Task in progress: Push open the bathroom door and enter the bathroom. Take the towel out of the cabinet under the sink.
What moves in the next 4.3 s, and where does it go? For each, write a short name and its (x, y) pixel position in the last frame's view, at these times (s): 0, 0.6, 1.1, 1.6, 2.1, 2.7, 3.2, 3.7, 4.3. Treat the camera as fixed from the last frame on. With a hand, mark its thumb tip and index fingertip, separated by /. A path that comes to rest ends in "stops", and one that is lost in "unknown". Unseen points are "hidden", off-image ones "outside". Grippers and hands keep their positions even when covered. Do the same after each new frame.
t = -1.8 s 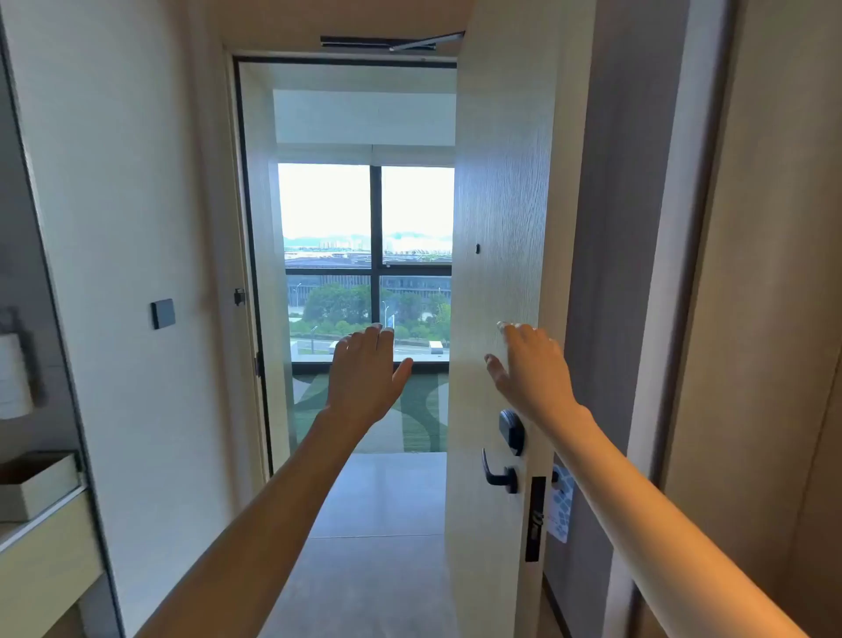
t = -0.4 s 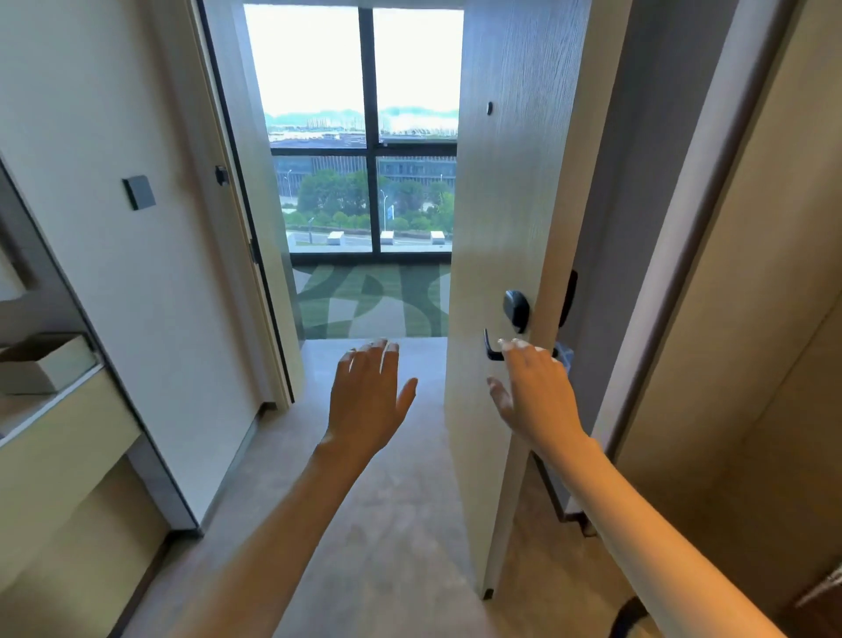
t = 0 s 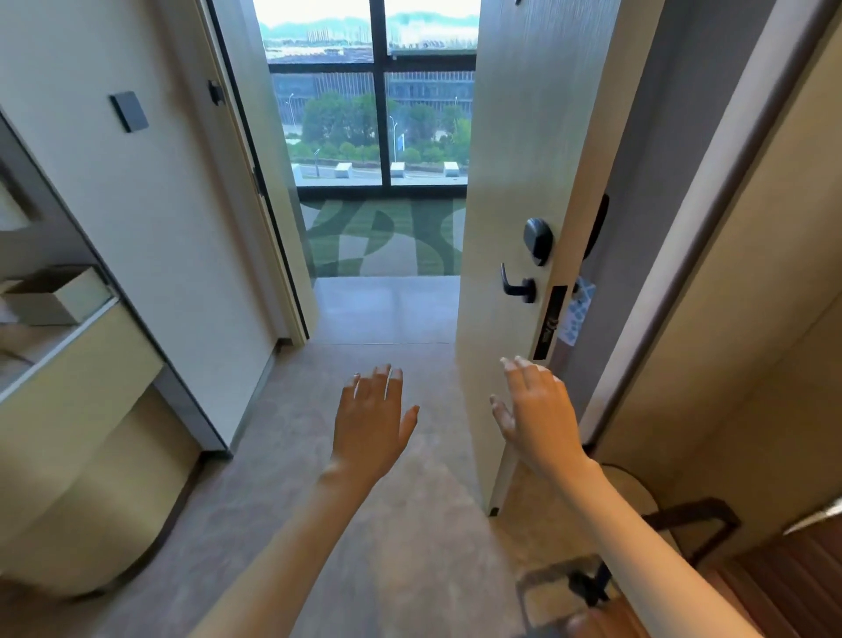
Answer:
left hand: (410, 415)/(390, 377) (190, 465)/(154, 443) outside outside outside outside outside outside outside
right hand: (495, 409)/(506, 369) (279, 429)/(276, 385) (45, 590)/outside outside outside outside outside outside outside

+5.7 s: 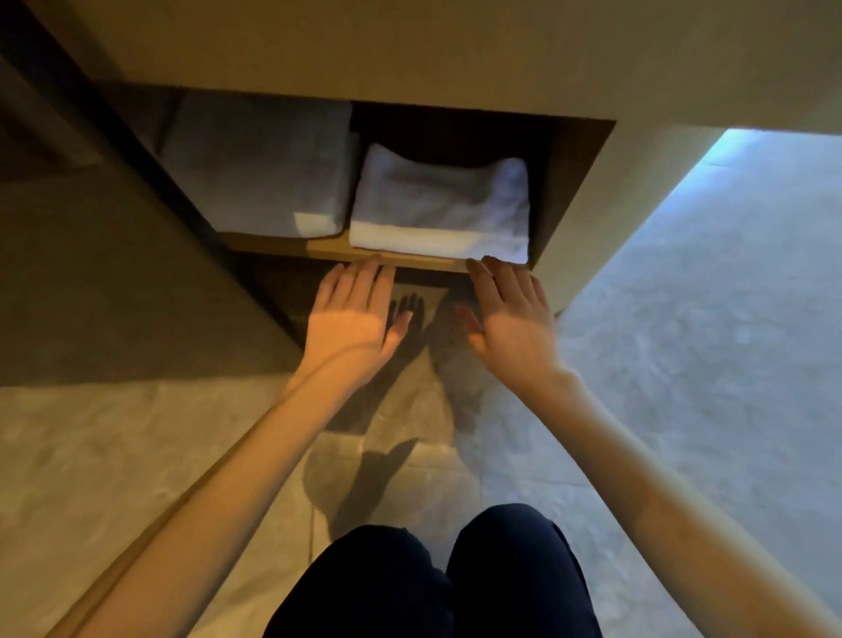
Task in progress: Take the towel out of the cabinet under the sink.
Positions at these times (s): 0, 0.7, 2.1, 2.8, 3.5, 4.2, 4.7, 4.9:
white towel: (441, 208) (439, 209) (437, 258) (438, 263) (436, 264) (435, 273) (444, 293) (460, 294)
left hand: (402, 312)/(379, 270) (401, 269)/(390, 226) (400, 297)/(405, 273) (404, 294)/(391, 254) (384, 266)/(358, 235) (369, 272)/(366, 234) (365, 306)/(364, 256) (347, 312)/(344, 248)
right hand: (461, 303)/(478, 269) (462, 267)/(475, 233) (463, 306)/(463, 284) (498, 283)/(501, 266) (501, 282)/(516, 259) (497, 291)/(503, 249) (523, 321)/(526, 265) (574, 351)/(575, 273)

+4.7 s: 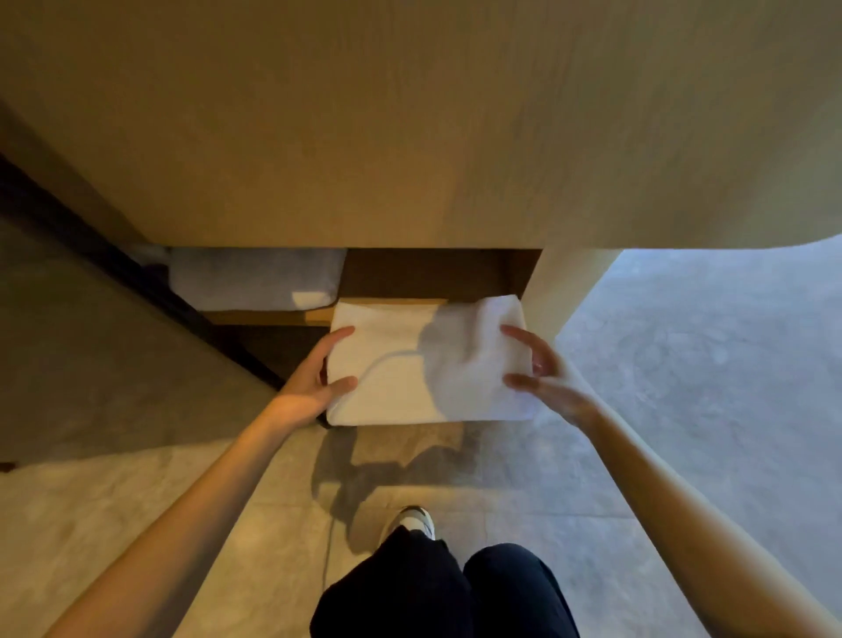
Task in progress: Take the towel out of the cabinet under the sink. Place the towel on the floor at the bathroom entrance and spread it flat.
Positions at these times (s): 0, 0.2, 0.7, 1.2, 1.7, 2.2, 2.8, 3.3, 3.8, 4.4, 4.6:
white towel: (429, 362) (436, 385) hidden hidden hidden hidden hidden hidden outside outside outside
left hand: (359, 378)/(355, 332) (342, 403)/(336, 343) unknown
right hand: (503, 380)/(501, 329) (540, 420)/(536, 350) unknown

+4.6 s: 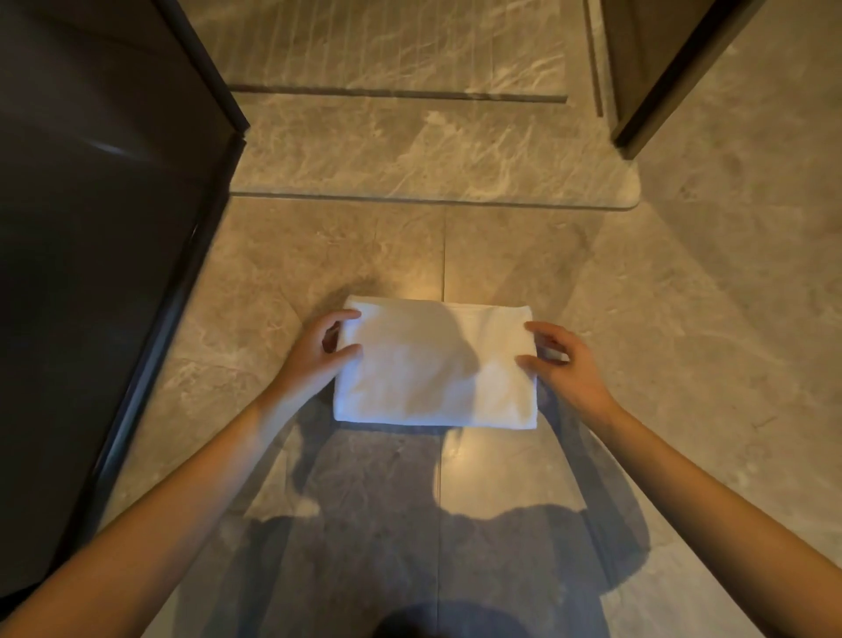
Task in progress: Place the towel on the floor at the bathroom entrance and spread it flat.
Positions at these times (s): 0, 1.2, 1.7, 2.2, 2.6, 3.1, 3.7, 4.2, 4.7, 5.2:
white towel: (437, 363) (439, 365) (439, 391) (435, 411) (435, 428) (435, 429) (436, 426) (438, 395) (441, 368) (441, 373)
left hand: (362, 347)/(360, 317) (353, 333)/(355, 312) (328, 446)/(325, 428) (336, 517)/(336, 494) (347, 548)/(356, 517) (343, 406)/(338, 380) (355, 401)/(358, 375) (360, 276)/(363, 267) (368, 231)/(352, 214) (355, 329)/(349, 312)
right hand: (522, 357)/(529, 328) (529, 330)/(531, 322) (558, 433)/(558, 430) (529, 500)/(526, 489) (525, 537)/(506, 513) (525, 404)/(541, 385) (529, 412)/(521, 379) (541, 275)/(535, 269) (525, 233)/(526, 240) (435, 259)/(435, 255)

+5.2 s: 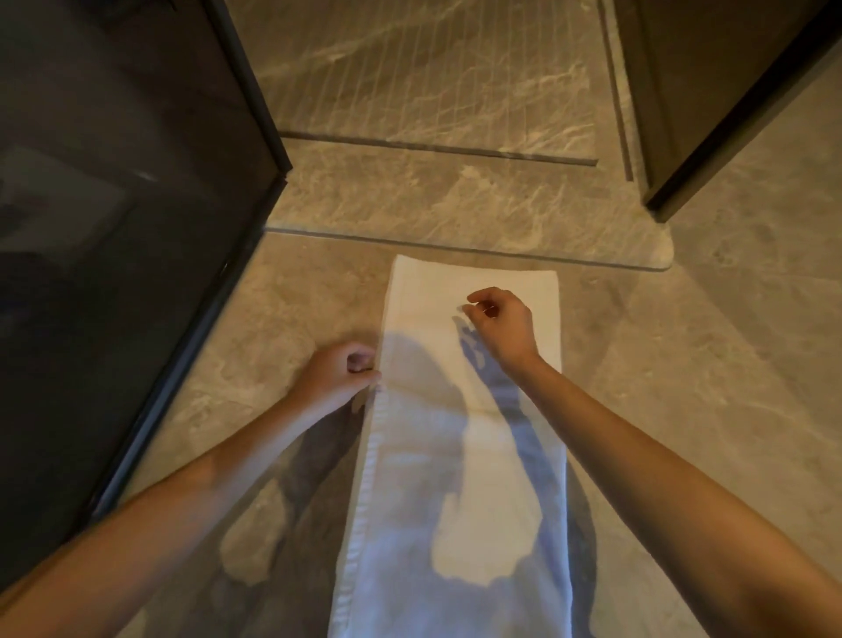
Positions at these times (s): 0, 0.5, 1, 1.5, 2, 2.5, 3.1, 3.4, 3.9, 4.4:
white towel: (467, 428) (465, 432) (463, 440) (474, 441) (488, 463) (578, 464) (562, 457) (563, 460) (563, 460) (555, 460)
left hand: (380, 373)/(374, 355) (377, 413)/(379, 393) (392, 448)/(385, 444) (403, 495)/(388, 496) (513, 533)/(506, 533) (762, 570)/(748, 564) (802, 584)/(784, 566) (703, 514)/(688, 496) (550, 513)/(535, 496) (549, 519)/(513, 492)
right hand: (467, 307)/(467, 303) (388, 322)/(400, 323) (410, 327)/(411, 336) (455, 324)/(445, 330) (536, 317)/(537, 322) (720, 329)/(694, 297) (758, 371)/(739, 342) (726, 356)/(711, 335) (569, 338)/(555, 332) (532, 353)/(544, 352)

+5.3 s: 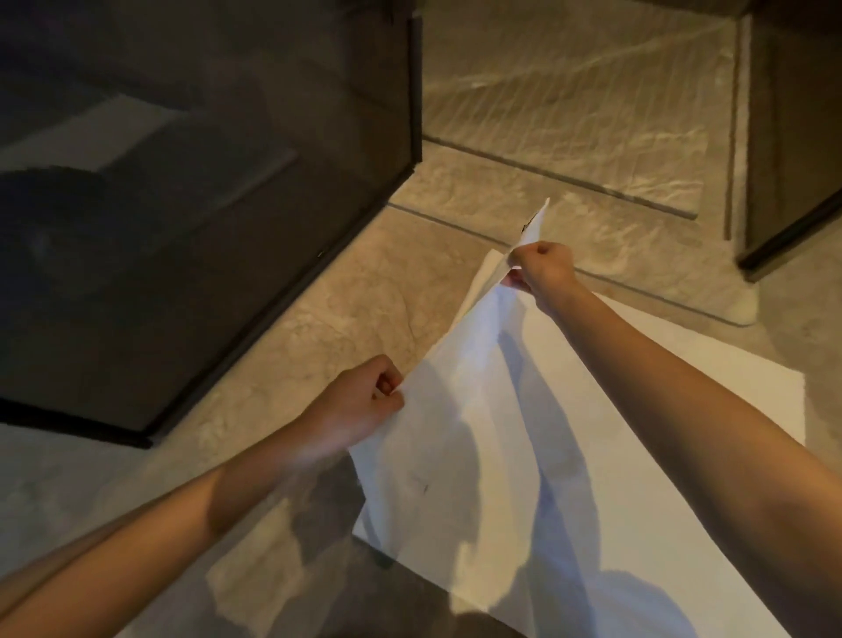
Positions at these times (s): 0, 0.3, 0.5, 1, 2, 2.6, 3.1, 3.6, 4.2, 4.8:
white towel: (559, 441) (500, 408) (477, 400) (476, 402) (485, 400) (491, 431) (495, 420) stops
left hand: (403, 392)/(400, 391) (314, 353)/(314, 351) (285, 347)/(282, 345) (279, 360)/(275, 344) (305, 419)/(297, 372) (403, 367)/(398, 327) (437, 347)/(427, 308) stops
right hand: (515, 264)/(514, 261) (434, 235)/(432, 232) (403, 242)/(401, 239) (392, 267)/(390, 267) (366, 366)/(388, 329) (471, 342)/(498, 316) (559, 370)/(592, 351) (562, 366)/(595, 347) (563, 371)/(598, 352) (564, 376)/(598, 356)

